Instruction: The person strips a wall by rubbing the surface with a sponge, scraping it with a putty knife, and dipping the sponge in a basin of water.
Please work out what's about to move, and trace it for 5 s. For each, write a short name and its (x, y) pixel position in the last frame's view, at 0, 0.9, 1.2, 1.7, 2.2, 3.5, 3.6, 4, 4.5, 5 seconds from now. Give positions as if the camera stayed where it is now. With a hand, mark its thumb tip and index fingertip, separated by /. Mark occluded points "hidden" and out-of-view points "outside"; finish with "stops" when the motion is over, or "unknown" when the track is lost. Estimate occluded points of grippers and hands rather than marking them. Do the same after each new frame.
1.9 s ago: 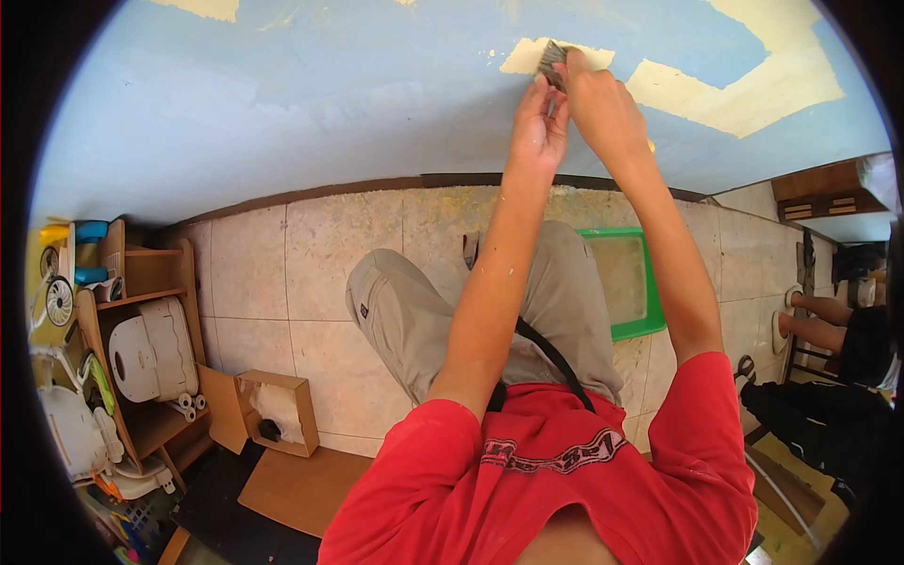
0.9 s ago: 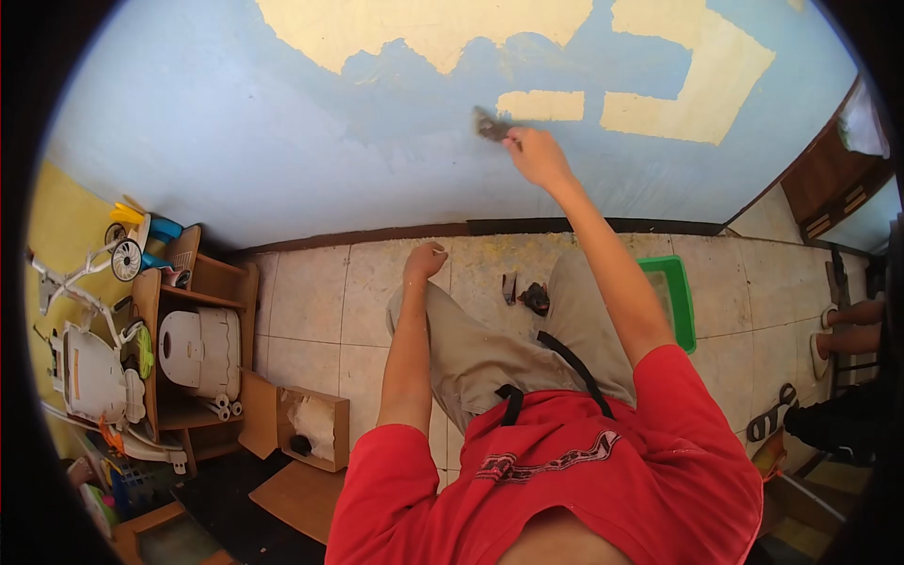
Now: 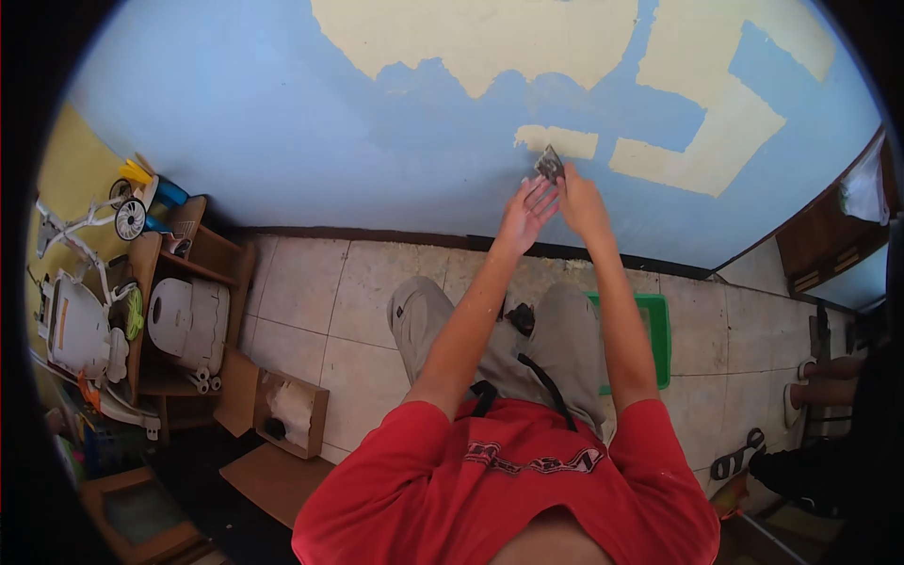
putty knife with wooden handle: (555, 171) (542, 144) (537, 143) (528, 142) (530, 217) (538, 141) (538, 141) (533, 141) (507, 198) (544, 166)
left hand: (523, 179)/(541, 176) (529, 155)/(536, 154) (531, 151)/(538, 148) (515, 153)/(525, 148) (491, 245)/(497, 245) (526, 153)/(541, 148) (525, 153)/(540, 148) (520, 150)/(532, 144) (481, 187)/(485, 185) (525, 139)/(527, 142)
right hand: (560, 179)/(565, 177) (543, 154)/(555, 154) (538, 151)/(551, 150) (530, 153)/(542, 153) (526, 211)/(526, 219) (547, 155)/(554, 151) (544, 155)/(552, 150) (536, 151)/(546, 148) (507, 189)/(509, 200) (545, 150)/(543, 164)

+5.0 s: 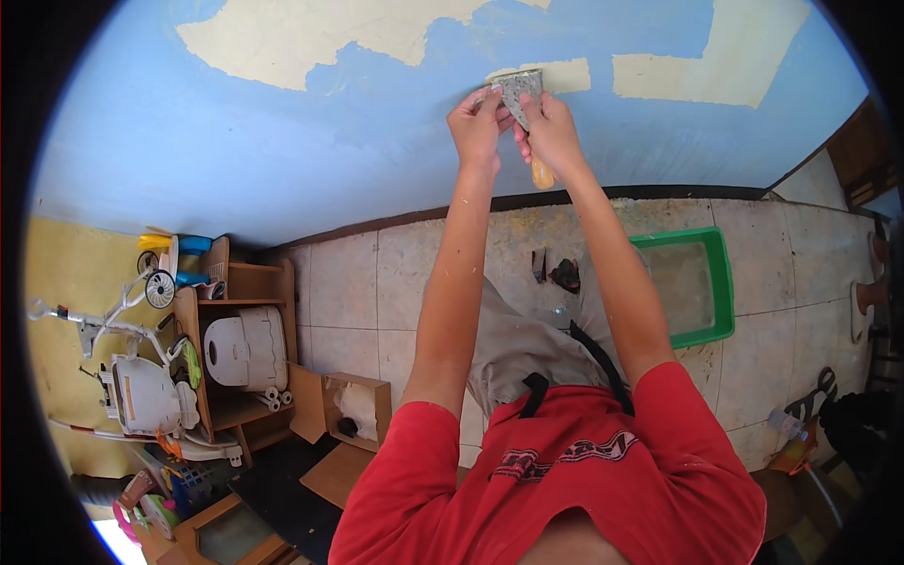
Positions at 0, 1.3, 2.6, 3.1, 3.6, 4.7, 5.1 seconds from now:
putty knife with wooden handle: (528, 116) (549, 89) (528, 268) hidden hidden (594, 140) (526, 90)
left hand: (496, 89)/(501, 92) (538, 101)/(552, 97) (507, 245)/(511, 244) (581, 324)/(567, 310) (694, 481)/(694, 461) (585, 260)/(577, 264) (513, 122)/(534, 123)
right hand: (522, 96)/(525, 114) (548, 83)/(566, 88) (523, 282)/(523, 290) (552, 279)/(552, 289) (564, 299)/(564, 309) (594, 149)/(599, 146) (540, 99)/(546, 91)

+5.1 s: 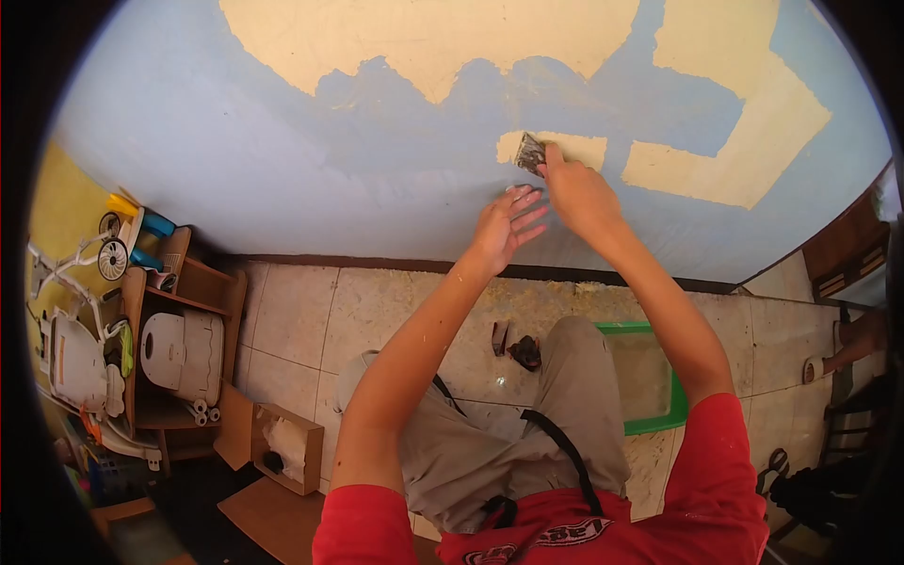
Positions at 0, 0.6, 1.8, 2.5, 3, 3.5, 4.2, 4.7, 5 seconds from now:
putty knife with wooden handle: (540, 158) (531, 157) (497, 291) (521, 305) (494, 307) (490, 309) (554, 194) (515, 156) (528, 153)
left hand: (515, 189)/(534, 194) (522, 172)/(537, 170) (456, 249)/(437, 251) (435, 265)/(432, 257) (449, 279)/(450, 265) (456, 281)/(458, 267) (509, 225)/(517, 232) (503, 164)/(517, 167) (520, 163)/(531, 165)
right hand: (551, 171)/(558, 164) (539, 169)/(551, 168) (494, 290)/(492, 283) (512, 301)/(512, 307) (493, 306)/(492, 318) (489, 306)/(489, 318) (553, 191)/(561, 191) (518, 162)/(532, 154) (526, 154)/(540, 151)

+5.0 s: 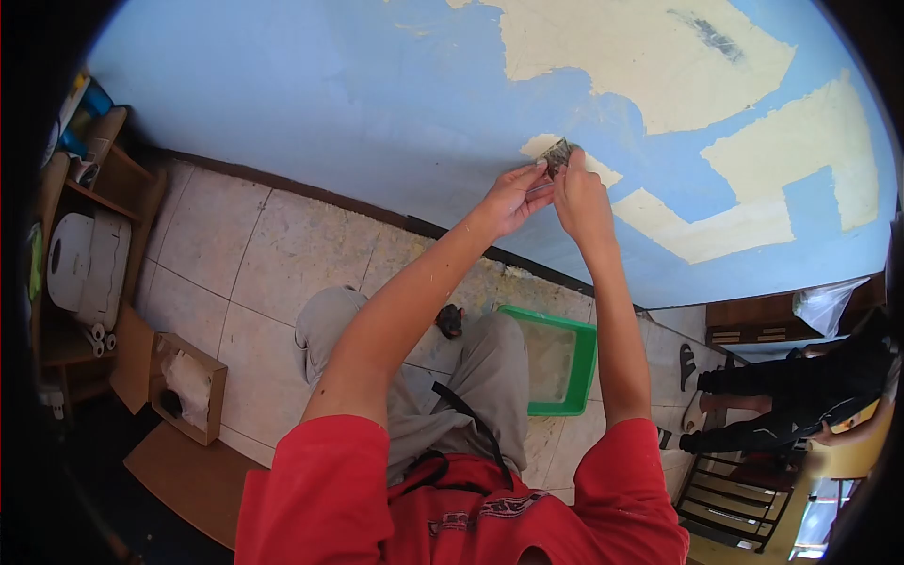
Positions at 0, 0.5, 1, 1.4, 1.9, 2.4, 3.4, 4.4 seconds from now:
putty knife with wooden handle: (561, 161) (548, 157) (539, 152) (532, 146) (498, 193) (551, 162) (522, 147) (537, 149)
left hand: (542, 162)/(549, 168) (526, 161)/(533, 166) (520, 155)/(529, 157) (513, 152)/(523, 155) (479, 161)/(482, 163) (527, 163)/(532, 166) (499, 150)/(501, 155) (512, 156)/(514, 160)
right hand: (561, 163)/(570, 164) (545, 157)/(556, 163) (539, 148)/(552, 157) (530, 144)/(545, 154) (497, 180)/(499, 183) (557, 167)/(567, 171) (522, 155)/(536, 166) (534, 155)/(548, 163)

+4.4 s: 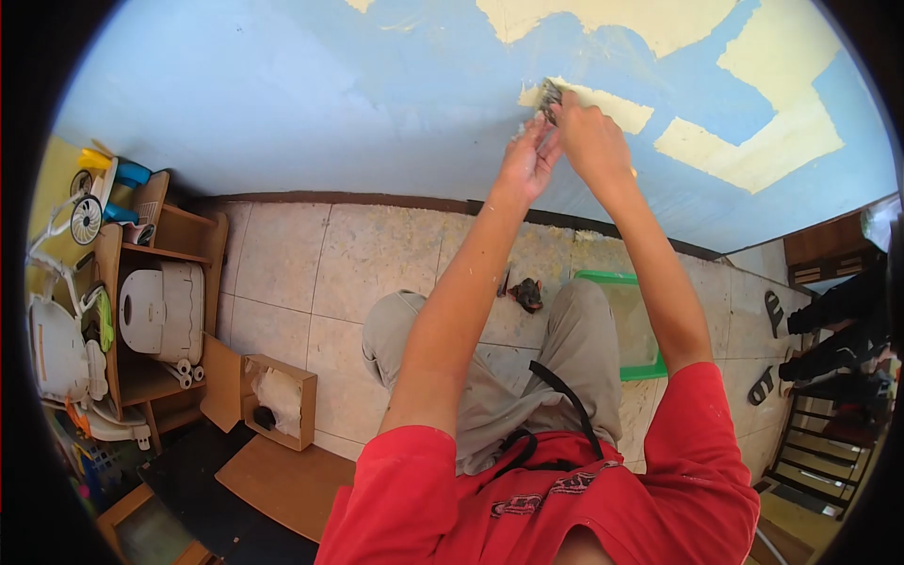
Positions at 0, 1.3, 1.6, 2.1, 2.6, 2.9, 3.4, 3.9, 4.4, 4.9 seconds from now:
putty knife with wooden handle: (557, 102) (543, 96) (544, 112) (537, 100) (544, 109) (538, 192) (539, 133) (547, 144) (538, 140) (553, 138)
left hand: (538, 115)/(542, 119) (526, 110)/(534, 112) (525, 123)/(533, 126) (521, 110)/(528, 111) (524, 158)/(528, 161) (501, 167)/(501, 170) (523, 111)/(526, 119) (530, 122)/(535, 123) (524, 118)/(525, 118) (537, 113)/(539, 117)
right hand: (555, 108)/(573, 112) (539, 99)/(560, 99) (548, 116)/(562, 122) (537, 102)/(553, 107) (541, 100)/(545, 108) (539, 172)/(531, 179) (538, 115)/(526, 114) (550, 126)/(540, 130) (539, 115)/(527, 122) (556, 114)/(542, 130)

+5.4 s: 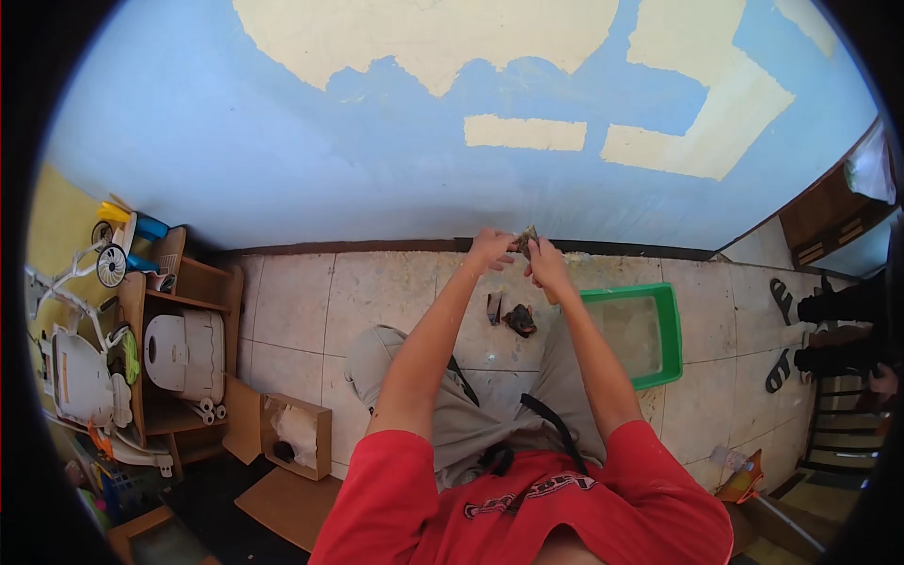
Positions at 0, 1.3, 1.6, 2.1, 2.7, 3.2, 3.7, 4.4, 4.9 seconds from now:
putty knife with wooden handle: (533, 251) (506, 166) (482, 158) (511, 257) (514, 274) (510, 259) (512, 294) (529, 273) (527, 282)
left hand: (517, 236)/(512, 241) (490, 153)/(471, 149) (464, 126)/(469, 129) (494, 224)/(481, 230) (465, 283)/(464, 279) (503, 284)/(507, 288) (460, 282)/(462, 283) (457, 272)/(458, 273) (474, 258)/(473, 259)
right hand: (532, 242)/(532, 251) (502, 143)/(498, 153) (488, 125)/(479, 136) (510, 241)/(509, 245) (512, 268)/(516, 266) (501, 255)/(505, 261) (502, 296)/(509, 303) (526, 276)/(533, 287) (521, 282)/(537, 299)

